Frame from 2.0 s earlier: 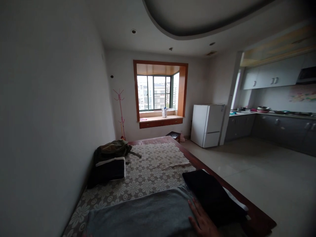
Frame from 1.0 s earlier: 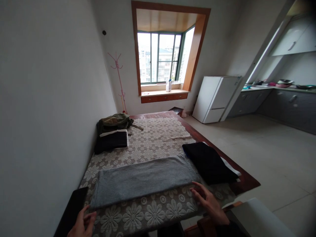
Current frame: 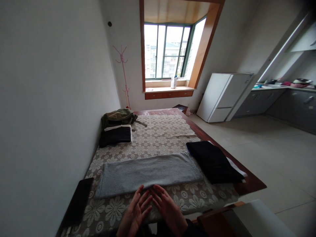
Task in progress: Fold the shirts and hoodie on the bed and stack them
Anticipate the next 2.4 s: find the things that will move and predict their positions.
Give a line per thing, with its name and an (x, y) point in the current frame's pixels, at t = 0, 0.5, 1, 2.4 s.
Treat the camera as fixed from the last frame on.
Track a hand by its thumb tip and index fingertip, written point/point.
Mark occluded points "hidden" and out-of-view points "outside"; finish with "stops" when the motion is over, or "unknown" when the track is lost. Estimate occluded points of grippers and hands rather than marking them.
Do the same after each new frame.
left hand: (138, 193)/(141, 186) (145, 190)/(144, 181) (144, 189)/(143, 182) (106, 194)/(105, 184)
right hand: (165, 196)/(158, 187) (164, 194)/(157, 184) (158, 187)/(152, 177) (196, 178)/(196, 170)

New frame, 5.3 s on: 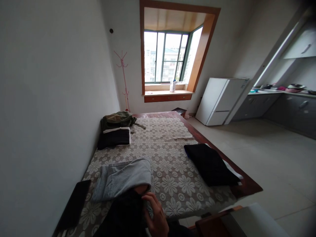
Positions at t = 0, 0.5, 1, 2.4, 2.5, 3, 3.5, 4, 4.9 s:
right hand: (144, 212)/(142, 200) (137, 194)/(135, 187) (139, 189)/(137, 183) (144, 198)/(140, 193) (146, 195)/(142, 183) (150, 191)/(142, 182) (151, 193)/(142, 182) (134, 194)/(132, 175) (133, 196)/(132, 178)

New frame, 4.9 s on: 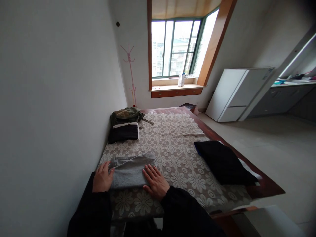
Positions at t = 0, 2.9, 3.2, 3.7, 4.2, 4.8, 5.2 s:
gray shirt: (132, 172) (161, 182) (159, 166) (157, 166) (160, 166) stops
left hand: (113, 168)/(113, 161) (140, 169)/(139, 172) (144, 171)/(138, 165) (141, 177)/(137, 172) (139, 178)/(137, 178) (140, 184)/(142, 184) (140, 183)/(138, 188)
right hand: (144, 187)/(142, 171) (181, 177)/(180, 157) (178, 158)/(177, 146) (172, 175)/(170, 162) (184, 175)/(177, 171) (189, 176)/(184, 176) (188, 176)/(185, 177)

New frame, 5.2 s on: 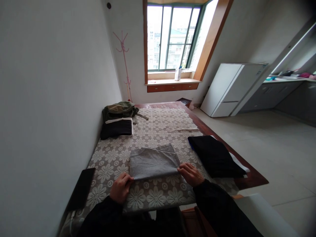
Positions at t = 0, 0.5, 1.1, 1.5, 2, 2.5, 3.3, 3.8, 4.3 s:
left hand: (132, 180)/(131, 185) (131, 180)/(131, 184) (130, 182)/(130, 188) (136, 181)/(138, 183) (137, 180)/(136, 185) (135, 180)/(134, 185) (145, 179)/(146, 180) (135, 180)/(135, 183) (136, 173)/(136, 175)
right hand: (181, 171)/(178, 172) (181, 172)/(179, 174) (142, 182)/(142, 180) (141, 181)/(142, 181) (143, 180)/(145, 180) (152, 179)/(152, 178) (150, 181)/(151, 179) (148, 182)/(151, 178) (148, 184)/(151, 178)

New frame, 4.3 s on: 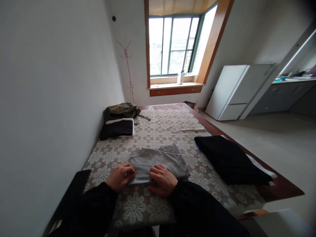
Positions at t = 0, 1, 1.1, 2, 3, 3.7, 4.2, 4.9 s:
gray shirt: (158, 163) (155, 166) (154, 166) (158, 162) (144, 159) (143, 155) stops
left hand: (134, 176)/(135, 179) (129, 175)/(129, 174) (130, 174)/(129, 174) (135, 157)/(132, 154) (137, 152)/(136, 152) (140, 154)/(138, 152) (138, 152)/(138, 152) (144, 159)/(143, 148)
right hand: (149, 191)/(152, 183) (129, 189)/(130, 186) (128, 190)/(130, 186) (125, 190)/(130, 186) (143, 164)/(147, 153) (156, 161)/(160, 149) (158, 162)/(161, 150) (158, 163)/(161, 150)

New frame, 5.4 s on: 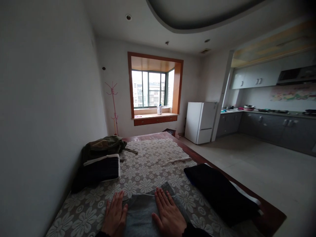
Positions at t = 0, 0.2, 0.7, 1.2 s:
left hand: (123, 207)/(123, 194) (120, 205)/(119, 202) (125, 204)/(122, 198) (124, 207)/(123, 194)

